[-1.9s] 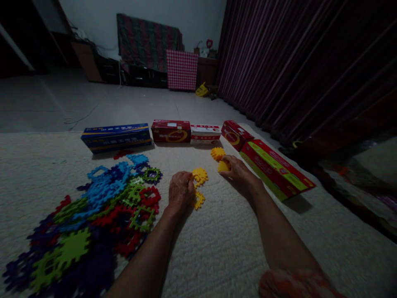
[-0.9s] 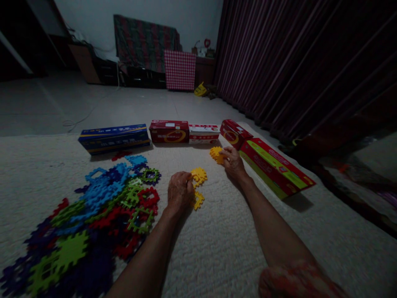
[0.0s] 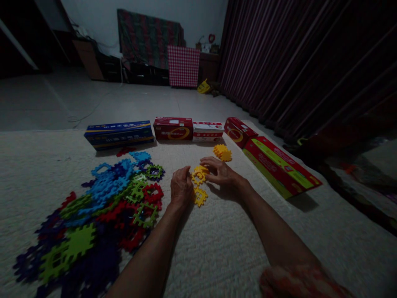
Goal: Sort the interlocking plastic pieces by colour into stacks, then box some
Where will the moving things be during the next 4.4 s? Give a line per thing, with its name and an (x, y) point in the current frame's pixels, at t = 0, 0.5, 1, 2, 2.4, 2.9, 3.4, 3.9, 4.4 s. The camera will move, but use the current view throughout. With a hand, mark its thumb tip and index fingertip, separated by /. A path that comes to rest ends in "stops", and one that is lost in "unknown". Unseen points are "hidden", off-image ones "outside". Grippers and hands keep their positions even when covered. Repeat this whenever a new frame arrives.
yellow square frame piece: (199, 175) (198, 174) (198, 175) (227, 157) stops
yellow solid square piece: hidden hidden hidden (202, 171) (202, 171) (202, 171) (199, 172) (210, 168) (211, 166)
right hand: (206, 175)/(200, 167) (200, 182)/(195, 172) (201, 175)/(197, 167) (231, 156)/(230, 153) (231, 155)/(231, 152) (210, 170)/(207, 164) (200, 179)/(198, 167) (214, 174)/(208, 162) (209, 169)/(211, 157)

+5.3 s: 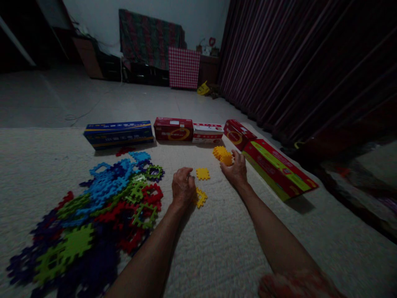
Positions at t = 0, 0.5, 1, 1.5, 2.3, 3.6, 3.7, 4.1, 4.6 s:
yellow solid square piece: (203, 174) (203, 174) (204, 174) (206, 173) (227, 160) stops
yellow square frame piece: (200, 198) (200, 198) (200, 198) (200, 198) (200, 198) (197, 197) (199, 198) (208, 179) (208, 174)
left hand: (188, 178)/(194, 171) (188, 177)/(193, 170) (188, 177)/(193, 170) (188, 177)/(193, 171) (188, 178)/(193, 171) (175, 173)/(176, 165) (175, 173)/(176, 165) stops
right hand: (222, 162)/(231, 150) (208, 175)/(204, 169) (208, 180)/(201, 171) (203, 175)/(205, 165) (223, 161)/(229, 152) (206, 200)/(198, 190) (206, 197)/(201, 192) (214, 183)/(207, 174) (207, 179)/(206, 165)

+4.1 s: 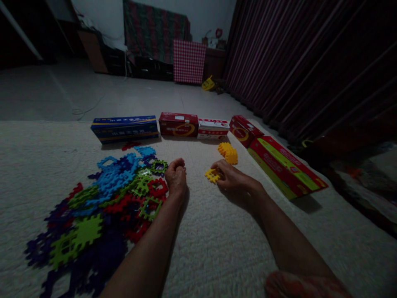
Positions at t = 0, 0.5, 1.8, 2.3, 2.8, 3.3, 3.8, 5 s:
yellow square frame piece: (213, 175) (213, 171) (231, 157) stops
right hand: (219, 180)/(212, 170) (212, 175)/(211, 161) (212, 169)/(208, 163) (213, 169)/(208, 166) (214, 168)/(210, 164) (214, 168)/(211, 165) (214, 168)/(210, 164) (163, 191)/(158, 187)

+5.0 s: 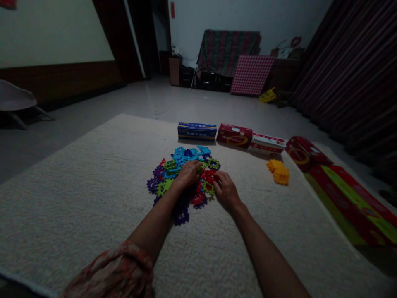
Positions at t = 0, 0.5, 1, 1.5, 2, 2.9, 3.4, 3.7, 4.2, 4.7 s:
red square frame piece: (210, 176) (213, 176) (213, 180) (214, 184) (229, 179) (234, 176) (237, 174) stops
green square frame piece: (208, 190) (208, 190) (210, 198) (212, 205) (219, 202) stops
red toothed plastic piece: hidden hidden hidden (204, 175) (205, 174) (211, 176) (212, 176) (212, 176) (224, 173) (225, 173)
red plastic piece: hidden hidden hidden hidden hidden hidden hidden hidden (201, 180) (210, 180)
left hand: (198, 172)/(203, 166) (200, 175)/(205, 172) (200, 175)/(204, 172) (198, 177)/(203, 174) (198, 176)/(203, 173) (203, 176)/(203, 175) (201, 176)/(200, 178) (200, 178)/(198, 177) (198, 173)/(196, 176) (204, 177)/(205, 175)
right hand: (215, 181)/(212, 177) (222, 176)/(218, 171) (213, 183)/(213, 174) (212, 193)/(209, 178) (228, 183)/(226, 171) (222, 180)/(219, 171) (218, 182)/(216, 180) (215, 181)/(214, 174) (225, 177)/(224, 173) (216, 186)/(210, 174)

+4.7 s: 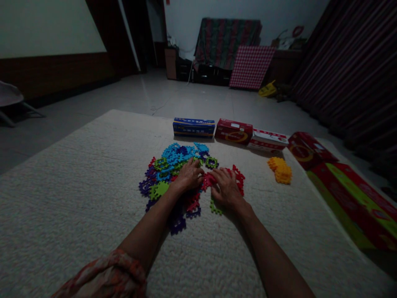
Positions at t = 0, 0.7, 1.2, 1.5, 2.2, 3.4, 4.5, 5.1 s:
red plastic piece: (208, 180) (208, 182) (207, 181) (207, 182) (210, 181) (236, 185) stops
red square frame piece: (192, 204) (192, 204) (192, 204) (192, 204) (192, 204) (192, 204) (192, 196) (192, 195)
red solid plastic piece: hidden hidden hidden hidden hidden (179, 180) (184, 178) (182, 173)
left hand: (202, 177)/(202, 175) (204, 177)/(204, 178) (202, 173)/(206, 172) (202, 173)/(208, 163) (205, 174)/(209, 164) (166, 164)/(172, 158) (182, 182)/(185, 178) (178, 167)/(183, 171)
right hand: (214, 187)/(208, 174) (214, 190)/(206, 176) (209, 188)/(206, 174) (206, 188)/(207, 176) (206, 187)/(207, 176) (206, 192)/(200, 186) (193, 202)/(189, 186) (193, 200)/(190, 191)

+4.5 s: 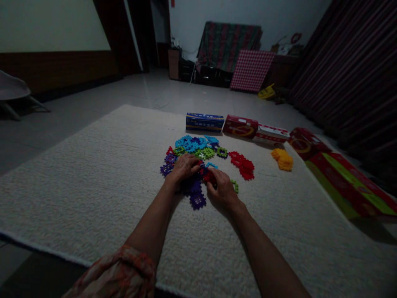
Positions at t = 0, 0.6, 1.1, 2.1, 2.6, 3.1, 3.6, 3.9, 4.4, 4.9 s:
red square frame piece: (208, 178) (208, 177) (216, 171) (216, 174) (247, 167) (250, 165) stops
red solid plastic piece: (200, 164) (199, 158) (204, 164) (211, 172) (246, 163) (248, 163) (249, 163) hidden hidden hidden
left hand: (198, 167)/(200, 164) (197, 153)/(199, 156) (202, 158)/(203, 162) (213, 161)/(206, 170) (205, 156)/(208, 156) (203, 157)/(207, 157) (166, 151)/(169, 147) (171, 157)/(175, 153) (166, 154)/(169, 148) (171, 159)/(178, 153)
right hand: (209, 183)/(206, 169) (209, 181)/(207, 173) (218, 175)/(214, 169) (211, 178)/(213, 177) (243, 163)/(246, 160) (249, 164)/(251, 160) (255, 165)/(259, 161) (254, 165)/(256, 161) stops

